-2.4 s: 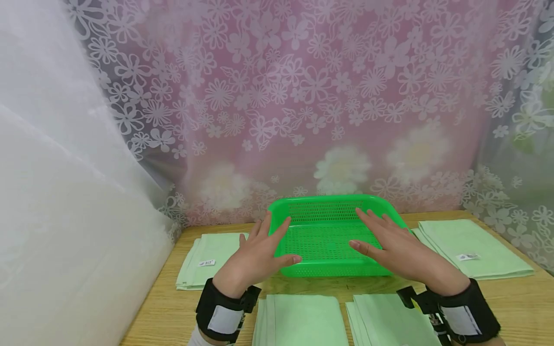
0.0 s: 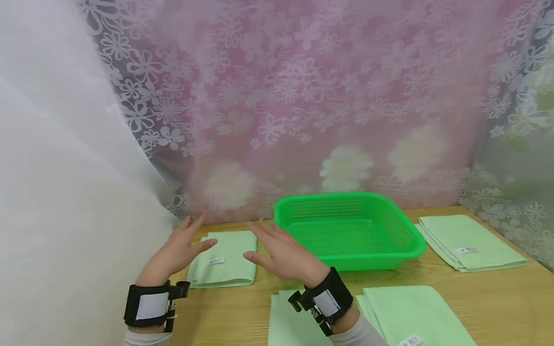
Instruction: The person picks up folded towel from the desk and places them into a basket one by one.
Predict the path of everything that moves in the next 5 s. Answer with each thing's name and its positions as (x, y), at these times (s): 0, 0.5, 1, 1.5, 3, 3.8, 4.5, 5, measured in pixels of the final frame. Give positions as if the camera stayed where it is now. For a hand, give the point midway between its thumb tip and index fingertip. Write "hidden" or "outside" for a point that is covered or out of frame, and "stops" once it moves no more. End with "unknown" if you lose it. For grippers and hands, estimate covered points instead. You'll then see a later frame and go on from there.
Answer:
folded light green towel: (225, 259) (225, 259) (226, 257) (223, 258) (214, 250) (263, 241) (366, 232) (371, 232)
left hand: (217, 226) (218, 249) (219, 257) (219, 259) (199, 246) (237, 237) (322, 227) (326, 227)
right hand: (251, 238) (239, 253) (245, 256) (244, 259) (239, 248) (283, 237) (378, 229) (380, 227)

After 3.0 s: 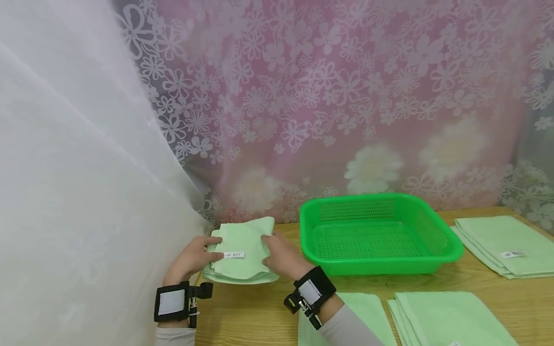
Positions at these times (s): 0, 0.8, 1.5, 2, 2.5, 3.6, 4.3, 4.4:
folded light green towel: (243, 251) (291, 242) (395, 233) (401, 233) (401, 228) (383, 212) (372, 225) (372, 227)
left hand: (228, 248) (264, 239) (349, 229) (352, 229) (352, 225) (347, 212) (347, 227) (347, 229)
right hand: (266, 250) (309, 239) (408, 231) (410, 229) (410, 225) (396, 208) (386, 223) (386, 224)

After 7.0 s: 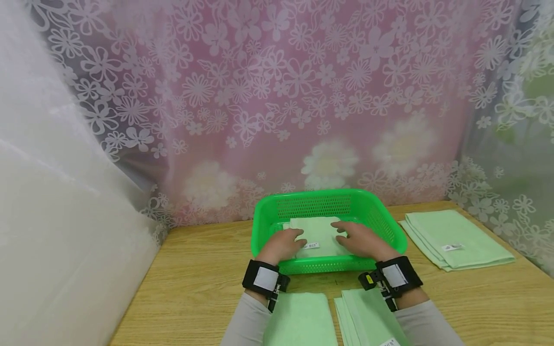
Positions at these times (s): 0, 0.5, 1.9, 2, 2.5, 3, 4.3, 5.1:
folded light green towel: (300, 321) (300, 321) (300, 321) (300, 321) (300, 321) (300, 321) (291, 340) (293, 339)
left hand: (310, 236) (315, 245) (296, 202) (295, 202) (284, 214) (264, 226) (275, 325) (282, 330)
right hand: (336, 231) (331, 246) (337, 201) (337, 200) (343, 210) (358, 219) (322, 336) (316, 343)

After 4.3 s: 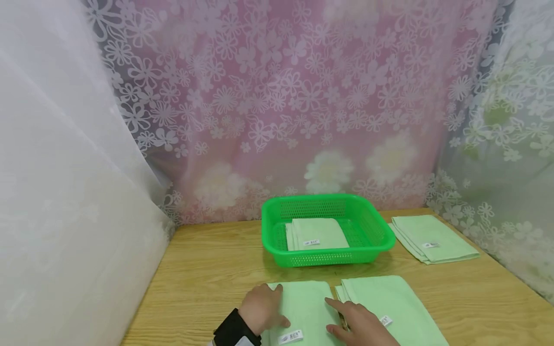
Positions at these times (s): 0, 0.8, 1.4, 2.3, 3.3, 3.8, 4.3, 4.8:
folded light green towel: (304, 315) (305, 315) (307, 311) (324, 260) (324, 211) (323, 205) stops
left hand: (288, 305) (295, 309) (290, 313) (308, 256) (305, 209) (304, 205) (302, 204) (300, 202)
right hand: (329, 313) (323, 319) (326, 312) (346, 251) (341, 204) (340, 199) stops

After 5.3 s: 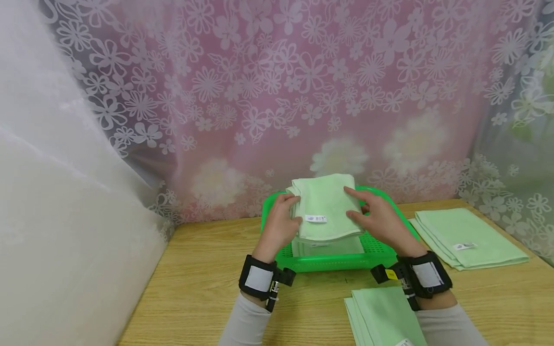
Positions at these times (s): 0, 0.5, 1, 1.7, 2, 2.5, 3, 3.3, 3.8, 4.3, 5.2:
folded light green towel: (325, 210) (326, 221) (323, 227) (322, 229) (322, 230) (322, 231) (322, 231) (321, 230) (322, 231) (326, 234) (326, 234)
left hand: (305, 207) (308, 220) (307, 228) (310, 227) (307, 234) (303, 235) (306, 229) (314, 240) (315, 241) (315, 228) (314, 208)
right hand: (349, 201) (345, 212) (340, 221) (339, 223) (346, 226) (353, 227) (344, 228) (338, 236) (336, 237) (333, 224) unknown

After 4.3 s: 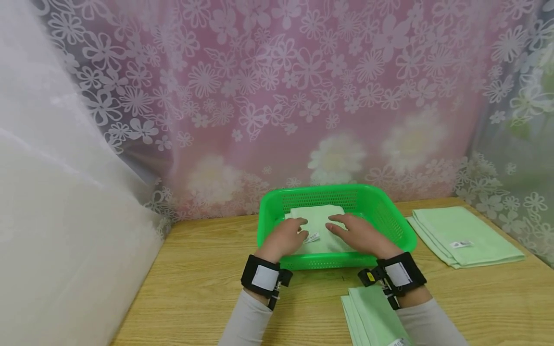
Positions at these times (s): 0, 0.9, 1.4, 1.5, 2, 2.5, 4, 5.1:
folded light green towel: (373, 319) (373, 319) (373, 319) (373, 319) (373, 319) (373, 319) (411, 334) (413, 322)
left hand: (312, 226) (312, 206) (320, 205) (324, 208) (353, 223) (374, 251) (391, 341) (389, 310)

